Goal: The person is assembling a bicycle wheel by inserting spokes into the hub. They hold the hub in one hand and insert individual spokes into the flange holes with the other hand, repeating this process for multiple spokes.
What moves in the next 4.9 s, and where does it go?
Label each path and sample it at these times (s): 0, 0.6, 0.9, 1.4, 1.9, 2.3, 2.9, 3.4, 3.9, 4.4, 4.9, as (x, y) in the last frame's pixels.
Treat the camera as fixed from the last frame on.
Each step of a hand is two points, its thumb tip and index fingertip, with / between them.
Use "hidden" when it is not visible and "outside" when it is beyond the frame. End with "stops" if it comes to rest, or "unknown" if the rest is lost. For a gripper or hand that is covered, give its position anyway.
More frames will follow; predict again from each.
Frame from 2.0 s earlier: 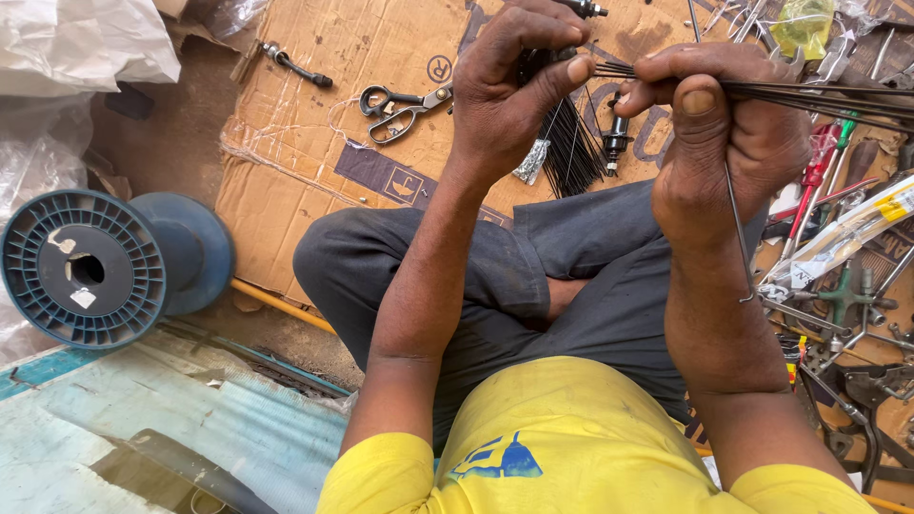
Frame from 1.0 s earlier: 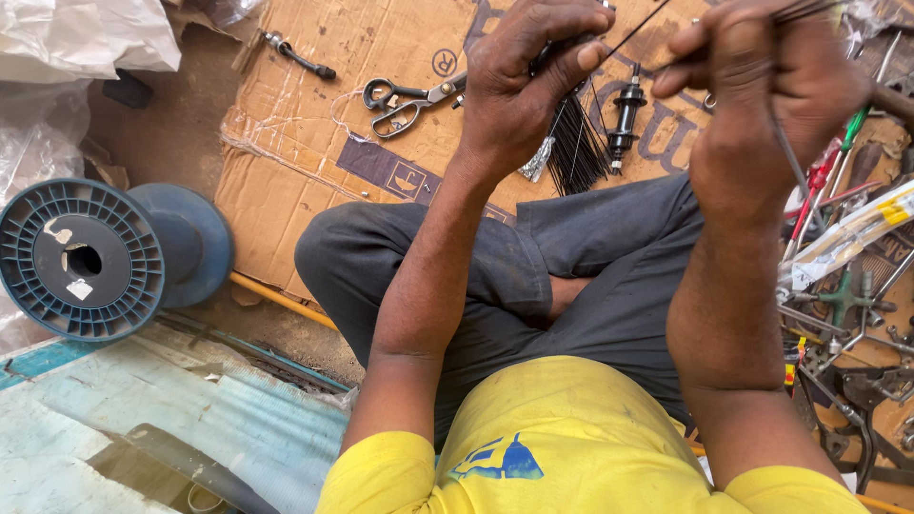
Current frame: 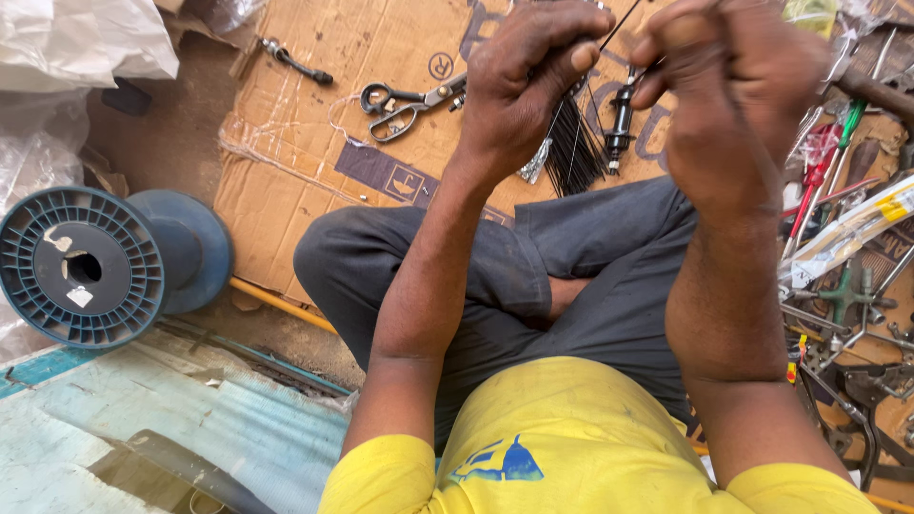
black bicycle wheel hub: hidden hidden hidden hidden (535, 71) (529, 62) (537, 60) stops
bunch of black spokes: (664, 59) (676, 28) (612, 15) (632, 44) hidden hidden hidden hidden hidden hidden hidden
bunch of black spokes: hidden hidden hidden hidden hidden hidden hidden hidden hidden (660, 37) (759, 58)
left hand: (592, 51)/(597, 20) (585, 50)/(595, 19) (583, 43)/(590, 15) (584, 44)/(597, 16) (540, 41)/(548, 36) (556, 59)/(542, 40) (570, 67)/(557, 46) (568, 58)/(557, 35) (568, 61)/(560, 34) (572, 56)/(573, 25) (575, 57)/(581, 27)
right hand: (677, 24)/(648, 46) (672, 31)/(637, 30) (599, 29)/(625, 54) (667, 9)/(623, 6) (583, 187)/(601, 197) (653, 77)/(638, 76) (608, 45)/(597, 36) (570, 97)/(598, 106) (561, 89)/(571, 94) (646, 42)/(635, 48) (797, 68)/(781, 45)

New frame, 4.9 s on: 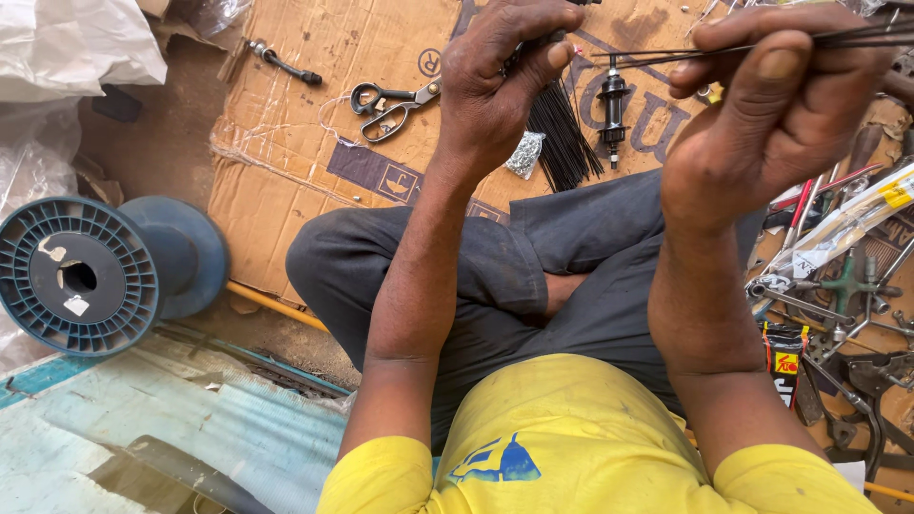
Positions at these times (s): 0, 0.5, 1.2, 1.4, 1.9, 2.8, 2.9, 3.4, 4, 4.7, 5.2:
black bicycle wheel hub: (528, 51) (529, 50) (534, 51) (528, 49) (530, 54) (528, 55) (523, 57) (521, 72) (509, 74) (503, 72) (550, 84)
bunch of black spokes: (750, 49) (721, 50) (680, 12) (691, 21) (650, 31) hidden hidden hidden hidden hidden hidden
left hand: (566, 51)/(572, 19) (570, 49)/(568, 17) (573, 52)/(571, 20) (567, 50)/(564, 19) (570, 53)/(569, 24) (561, 51)/(565, 20) (557, 49)/(562, 16) (554, 54)/(555, 19) (543, 42)/(540, 10) (531, 38)/(528, 8) (533, 81)/(524, 7)
right hand: (788, 58)/(772, 34) (744, 55)/(729, 36) outside outside/(703, 0) (681, 9)/(665, 18) (642, 44)/(631, 57) (599, 81)/(594, 72) (484, 127)/(525, 43) (473, 121)/(523, 34) (464, 106)/(502, 35) (571, 128)/(559, 110)

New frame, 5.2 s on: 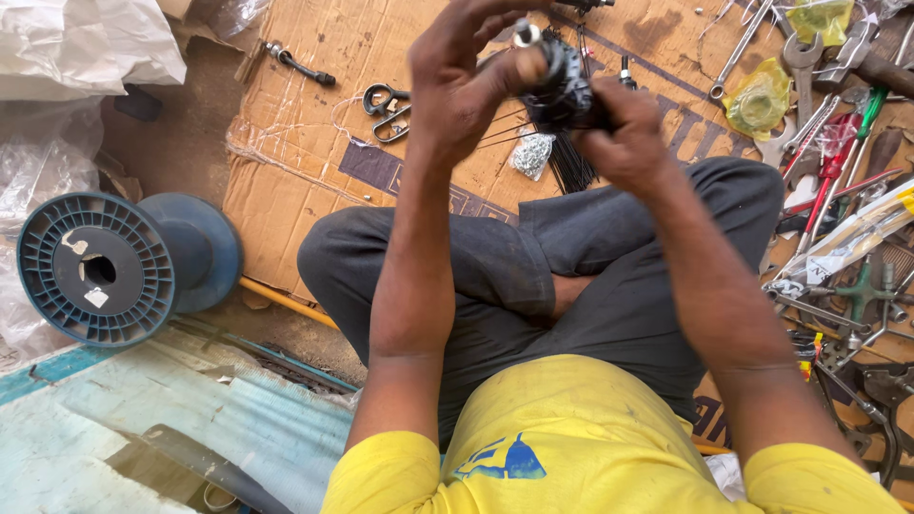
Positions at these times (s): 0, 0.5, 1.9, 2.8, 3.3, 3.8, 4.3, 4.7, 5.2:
black bicycle wheel hub: (557, 80) (704, 46) (615, 122) (517, 5) (508, 55) (495, 92) (496, 100) (509, 113) (521, 120)
bunch of black spokes: hidden hidden hidden hidden hidden (684, 37) (682, 52) (721, 73) (702, 138)
left hand: (539, 75)/(532, 3) (629, 176)/(640, 114) outside outside/(451, 2) (419, 11)/(434, 3) (395, 34)/(416, 28) (410, 24)/(433, 25) (430, 32)/(451, 33) (434, 40)/(457, 40)
right hand: (577, 125)/(566, 107) (759, 115)/(744, 75) (676, 10)/(625, 30) (572, 82)/(594, 59) (571, 83)/(581, 84) (663, 39)/(654, 36) (691, 39)/(676, 49) (673, 68)/(680, 61) (670, 147)/(675, 113)

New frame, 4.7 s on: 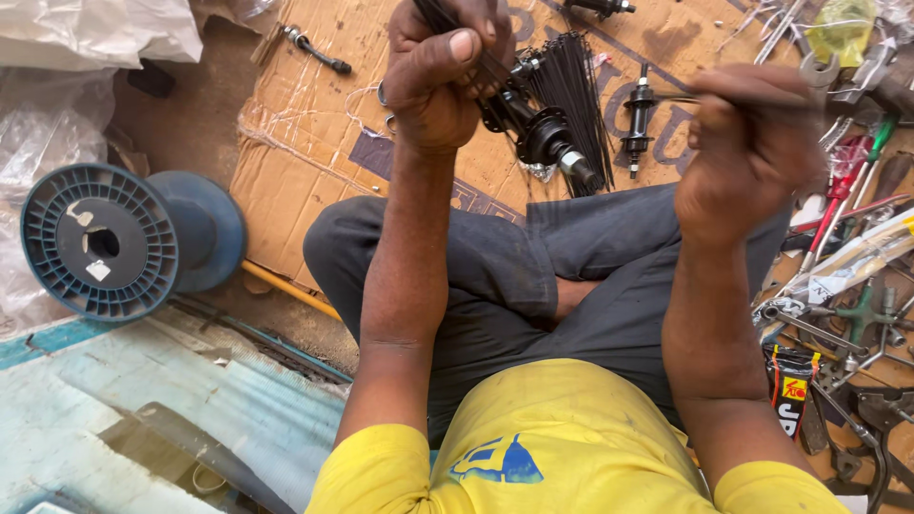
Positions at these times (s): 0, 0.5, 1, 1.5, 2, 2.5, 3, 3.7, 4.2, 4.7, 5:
black bicycle wheel hub: (534, 128) (547, 138) (545, 141) (544, 139) (536, 127) (514, 104) (523, 102) (528, 86) (524, 84) (532, 78) (535, 78)
bunch of black spokes: (757, 101) (736, 171) (709, 183) (703, 179) (702, 134) (750, 94) (718, 67) (797, 25) (737, 106) (718, 96) (713, 79)
left hand: (459, 41)/(481, 43) (463, 51)/(487, 52) (467, 60)/(492, 59) (469, 56)/(491, 56) outside/(445, 53) outside/(426, 28) outside/(433, 27) outside/(417, 30) outside/(416, 45) outside/(424, 32) outside/(424, 33)
right hand: (707, 93)/(715, 85) (701, 178)/(708, 142) (687, 188)/(698, 148) (674, 186)/(685, 147) (630, 112)/(620, 107) (704, 83)/(689, 80) (642, 67)/(627, 52) (658, 54)/(664, 52) (685, 112)/(659, 95) (648, 115)/(628, 99) (624, 87)/(610, 73)

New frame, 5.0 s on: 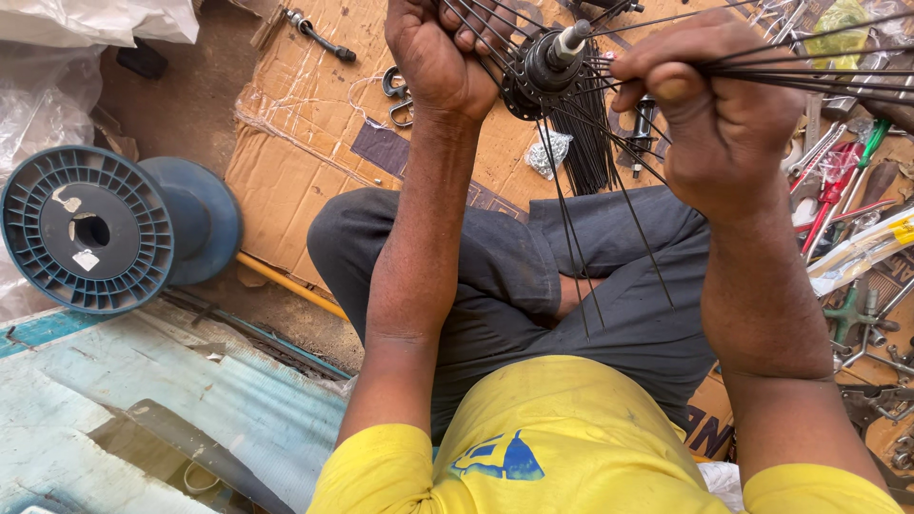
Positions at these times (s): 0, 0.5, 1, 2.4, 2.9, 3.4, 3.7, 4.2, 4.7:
black bicycle wheel hub: (547, 69) (545, 52) (545, 30) (547, 33) (552, 35) (552, 33) (552, 33) (540, 33) (536, 36)
bunch of black spokes: (750, 74) (713, 119) (682, 156) (708, 91) (720, 73) (726, 55) (718, 68) (707, 60) (688, 65)
left hand: outside/(435, 16) outside/(425, 26) (394, 0)/(424, 18) (401, 6)/(430, 28) (410, 8)/(432, 21) (419, 16)/(440, 24) (424, 16)/(442, 35) (409, 10)/(433, 16) (405, 3)/(427, 26)
right hand: (657, 80)/(639, 65) (739, 63)/(747, 53) (628, 141)/(616, 115) (692, 86)/(665, 76) (699, 66)/(674, 53) (707, 54)/(669, 50) (691, 60)/(663, 54) (674, 50)/(651, 56) (640, 59)/(624, 63)

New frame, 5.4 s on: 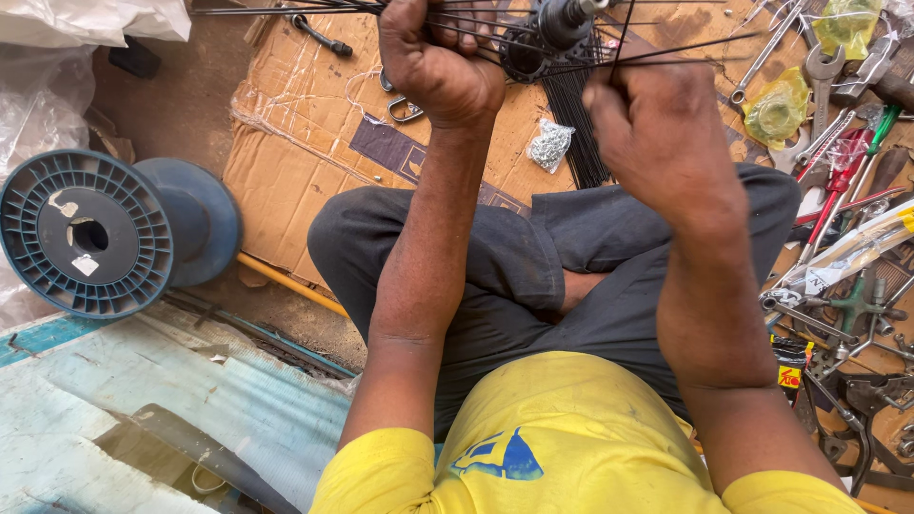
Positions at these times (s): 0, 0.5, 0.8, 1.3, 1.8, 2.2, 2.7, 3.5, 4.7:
black bicycle wheel hub: (547, 34) (539, 29) (540, 32) (542, 34) (549, 70) (548, 89) (532, 76) (544, 74) (532, 82)
bunch of black spokes: (636, 60) (738, 136) (719, 108) hidden hidden hidden hidden hidden hidden
single black spoke: hidden hidden hidden hidden hidden hidden (642, 128) (782, 177) (735, 208)
left hand: outside/(432, 29) outside/(413, 30) outside/(416, 35) outside/(417, 33) (455, 6)/(467, 8) outside/(444, 19) outside/(417, 31) outside/(459, 11) outside/(448, 10)
right hand: (599, 83)/(596, 100) (621, 112)/(622, 89) (611, 92)/(612, 71) (578, 82)/(619, 22) (693, 56)/(687, 49) (595, 98)/(608, 76) (658, 75)/(663, 71) (859, 205)/(834, 177) (662, 188)/(702, 165)

